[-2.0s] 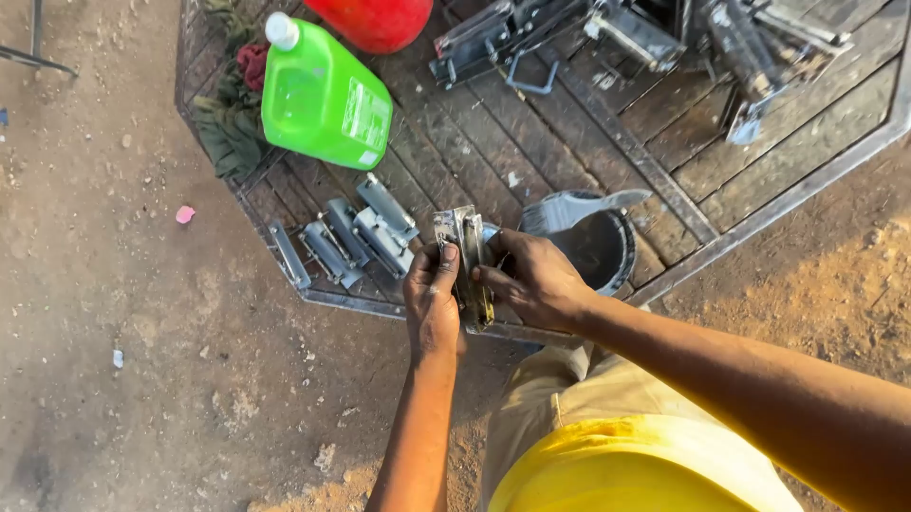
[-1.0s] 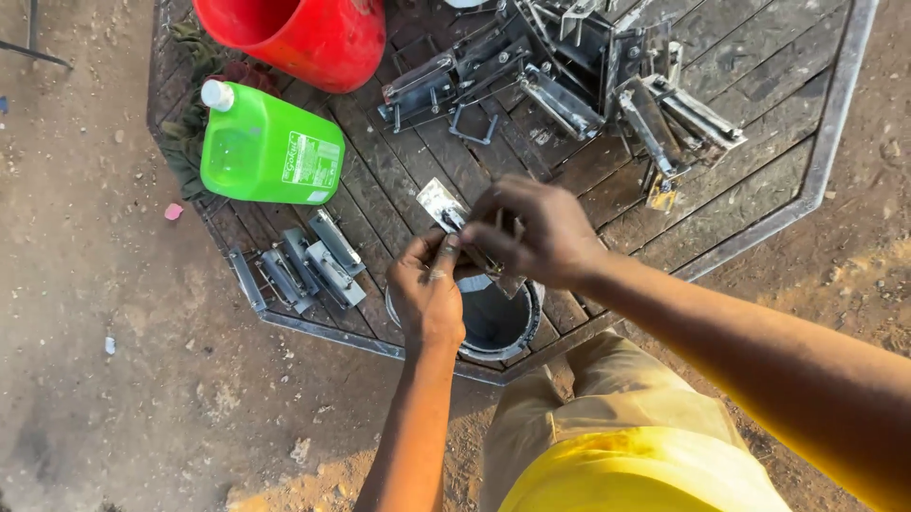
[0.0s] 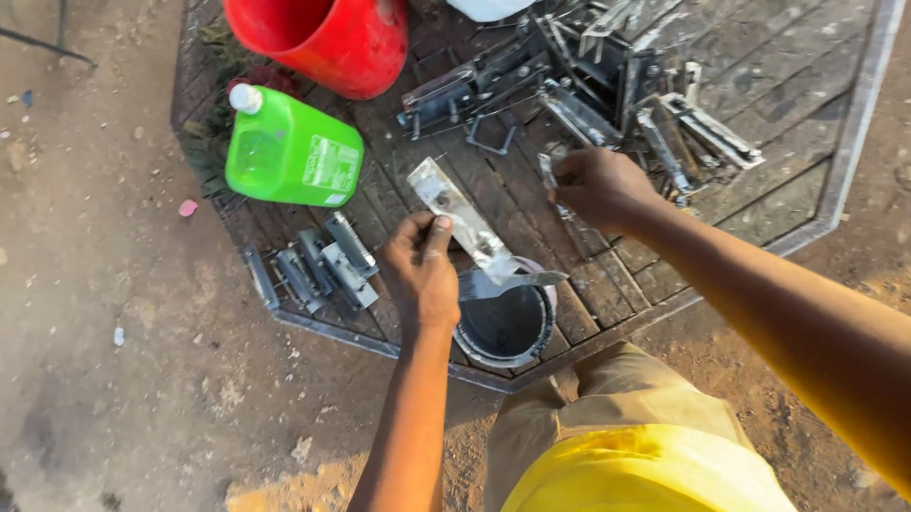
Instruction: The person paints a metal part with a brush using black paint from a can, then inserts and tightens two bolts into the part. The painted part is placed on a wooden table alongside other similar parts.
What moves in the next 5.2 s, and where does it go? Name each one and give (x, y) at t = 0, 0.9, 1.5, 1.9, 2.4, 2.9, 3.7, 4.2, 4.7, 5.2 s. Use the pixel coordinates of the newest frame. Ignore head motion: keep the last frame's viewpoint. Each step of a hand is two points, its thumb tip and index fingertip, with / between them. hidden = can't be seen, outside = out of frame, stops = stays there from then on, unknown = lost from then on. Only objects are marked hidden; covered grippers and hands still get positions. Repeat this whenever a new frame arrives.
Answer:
metal angle bracket: (461, 218) (448, 285) (408, 352) (407, 360) (425, 364) (427, 360) (447, 338) (452, 315) stops
paint-covered brush: (505, 282) (505, 282) (501, 286) (498, 306) (500, 319) (488, 355) (520, 330) (500, 327) (475, 242) (474, 253)
square steel U-bolt: (554, 188) (560, 212) stops
left hand: (442, 220)/(446, 225) (415, 319)/(407, 319) (402, 404)/(411, 400) (401, 410)/(405, 415) (411, 403)/(420, 413) (416, 396)/(424, 407) (424, 374)/(423, 375) (442, 357)/(445, 366) (444, 362)/(439, 365) (446, 364)/(447, 370)
right hand: (554, 196)/(554, 180) (480, 247)/(484, 278) (534, 271)/(538, 270) (503, 292)/(502, 287) (505, 311)/(518, 304) (495, 349)/(509, 343) (546, 294)/(550, 301) (512, 285)/(518, 290) (483, 210)/(495, 215) (489, 226)/(489, 238)

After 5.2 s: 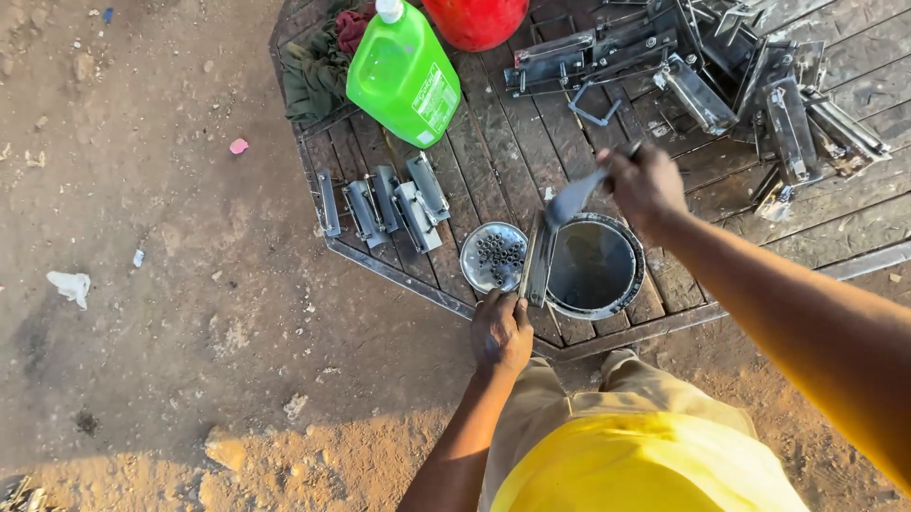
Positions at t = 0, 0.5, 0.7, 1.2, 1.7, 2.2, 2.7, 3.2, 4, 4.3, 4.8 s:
paint-covered brush: (589, 183) (571, 205) (585, 165) (573, 227) (573, 210) (596, 223) (597, 232) (580, 267) (574, 213) (568, 210) (566, 217)
left hand: (520, 300)/(519, 307) (520, 300)/(520, 306) (520, 300)/(519, 305) (520, 300)/(520, 309) (524, 295)/(524, 306) (521, 297)/(521, 309) (528, 292)/(529, 305) (524, 290)/(531, 307) (487, 275)/(494, 287) stops
right hand: (604, 164)/(598, 179) (573, 184)/(578, 192) (590, 146)/(596, 139) (575, 206)/(581, 207) (579, 188)/(577, 191) (603, 214)/(609, 213) (598, 221)/(602, 224) (591, 256)/(602, 249) (595, 201)/(590, 199) (582, 205)/(578, 193) (576, 215)/(575, 198)

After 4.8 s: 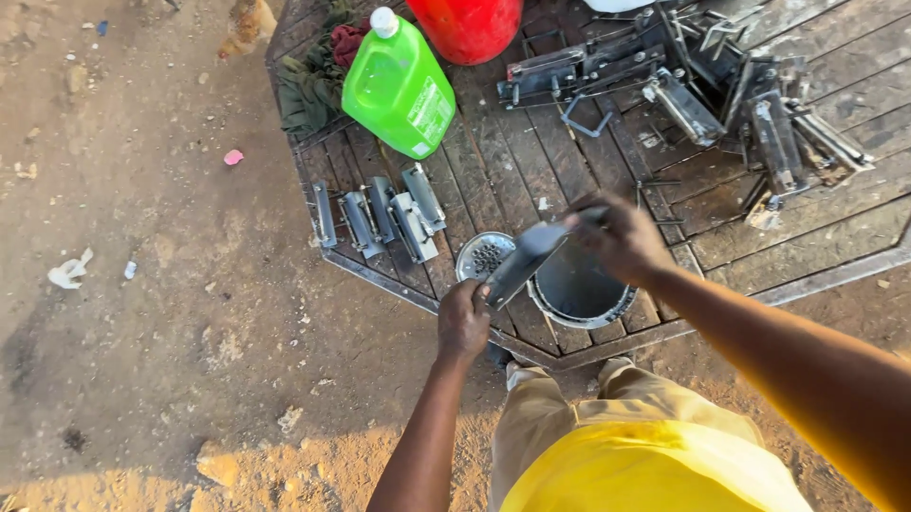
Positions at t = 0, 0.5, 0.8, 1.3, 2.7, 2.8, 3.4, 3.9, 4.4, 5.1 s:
metal angle bracket: (518, 269) (518, 263) (516, 266) (512, 271) (528, 275) (529, 278) (533, 272) stops
paint-covered brush: (561, 229) (584, 211) (555, 232) (532, 248) (569, 245) (579, 238) (544, 297) (548, 289) (552, 276) (626, 213)
left hand: (482, 286)/(487, 295) (478, 281)/(480, 291) (474, 279)/(480, 289) (477, 283)/(481, 292) (491, 305)/(489, 314) (490, 305)/(490, 315) (498, 297)/(495, 304) (498, 297)/(497, 304) (495, 301)/(495, 307) (496, 300)/(488, 310)
right hand: (571, 227)/(570, 210) (602, 209)/(598, 196) (568, 230)/(563, 218) (547, 236)/(544, 230) (574, 233)/(580, 235) (588, 225)/(596, 223) (552, 274)/(556, 285) (555, 270)/(559, 283) (569, 256)/(573, 270) (649, 188)/(655, 196)

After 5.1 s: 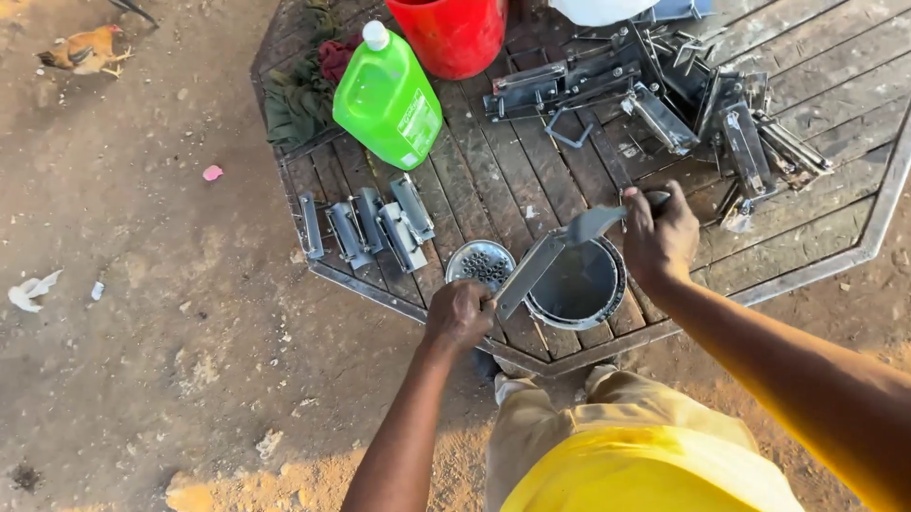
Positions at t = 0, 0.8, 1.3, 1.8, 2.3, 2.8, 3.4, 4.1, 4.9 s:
metal angle bracket: (528, 273) (518, 270) (514, 262) (509, 257) (511, 256) (511, 255) (511, 261) stops
paint-covered brush: (612, 215) (611, 213) (605, 202) (583, 263) (568, 274) (593, 234) (583, 227) (584, 228) (556, 245)
left hand: (489, 304)/(481, 315) (484, 296)/(491, 311) (494, 291)/(498, 297) (486, 293)/(488, 301) (486, 292)/(488, 299) (484, 291)/(484, 300) (480, 298)/(479, 309) stops
right hand: (633, 190)/(638, 198) (635, 193)/(635, 197) (634, 183)/(634, 193) (583, 257)/(590, 253) (568, 282)/(569, 277) (631, 204)/(622, 222) (593, 230)/(586, 232) (626, 196)/(614, 212) (602, 201)/(584, 221)

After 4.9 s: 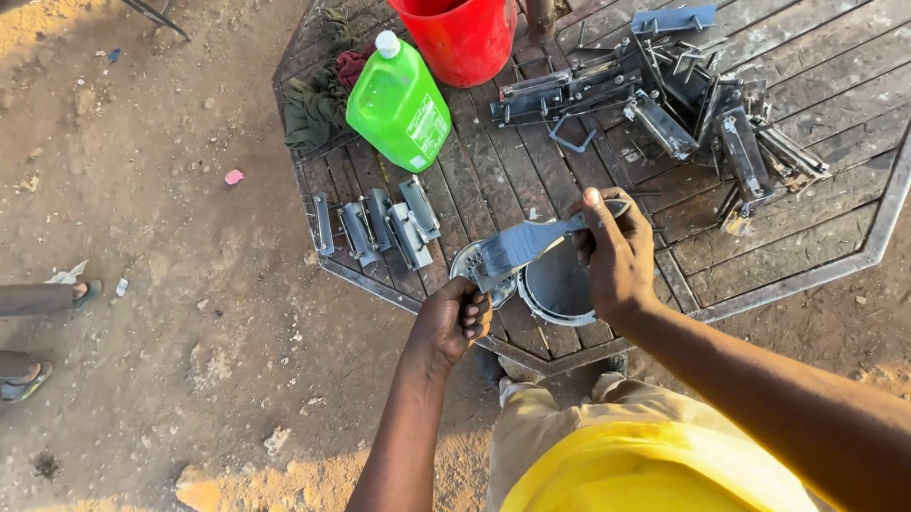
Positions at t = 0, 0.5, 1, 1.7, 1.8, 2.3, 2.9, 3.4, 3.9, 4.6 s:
metal angle bracket: (508, 260) (513, 269) (505, 269) (488, 270) (489, 265) (483, 271) (507, 260) (500, 270) (505, 254) (512, 236)
paint-covered brush: (548, 233) (541, 245) (563, 226) (571, 221) (553, 245) (555, 236) (496, 310) (583, 212) (585, 235) (580, 230)
left hand: (481, 286)/(477, 297) (485, 289)/(481, 300) (477, 287)/(474, 302) (452, 307)/(450, 320) (452, 309)/(450, 320) (453, 305)/(453, 317) (463, 301)/(456, 314) (464, 303)/(459, 318) (461, 272)/(459, 292) (479, 254)/(474, 245)
right hand: (591, 191)/(575, 211) (578, 198)/(566, 218) (594, 183)/(581, 203) (582, 218)/(579, 223) (550, 275)/(555, 267) (588, 223)/(568, 230) (493, 348)/(492, 336) (601, 203)/(590, 209) (611, 214)/(591, 228) (620, 209)/(594, 220)

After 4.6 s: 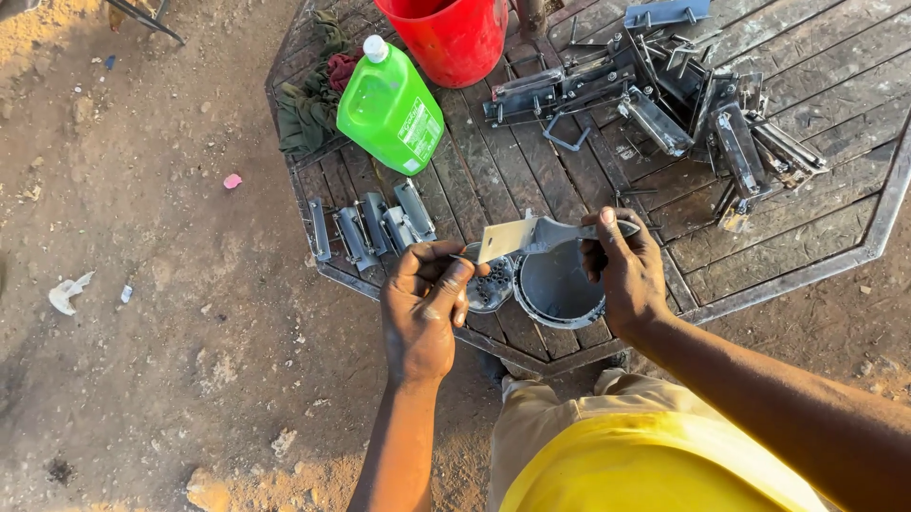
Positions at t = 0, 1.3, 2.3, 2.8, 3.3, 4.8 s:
metal angle bracket: (501, 243) (474, 283) (443, 305) (476, 297) (475, 271) (463, 252)
paint-covered brush: (572, 233) (592, 265) (585, 263) (582, 258) (574, 236) (563, 225)
left hand: (468, 262)/(463, 253) (446, 278)/(445, 291) (443, 300)/(437, 303) (441, 303)/(439, 315) (436, 282)/(441, 299) (434, 259)/(439, 277)
right hand: (611, 212)/(586, 222) (590, 258)/(596, 252) (586, 264)/(587, 255) (582, 260)/(586, 249) (608, 206)/(598, 221) (606, 197)/(594, 211)

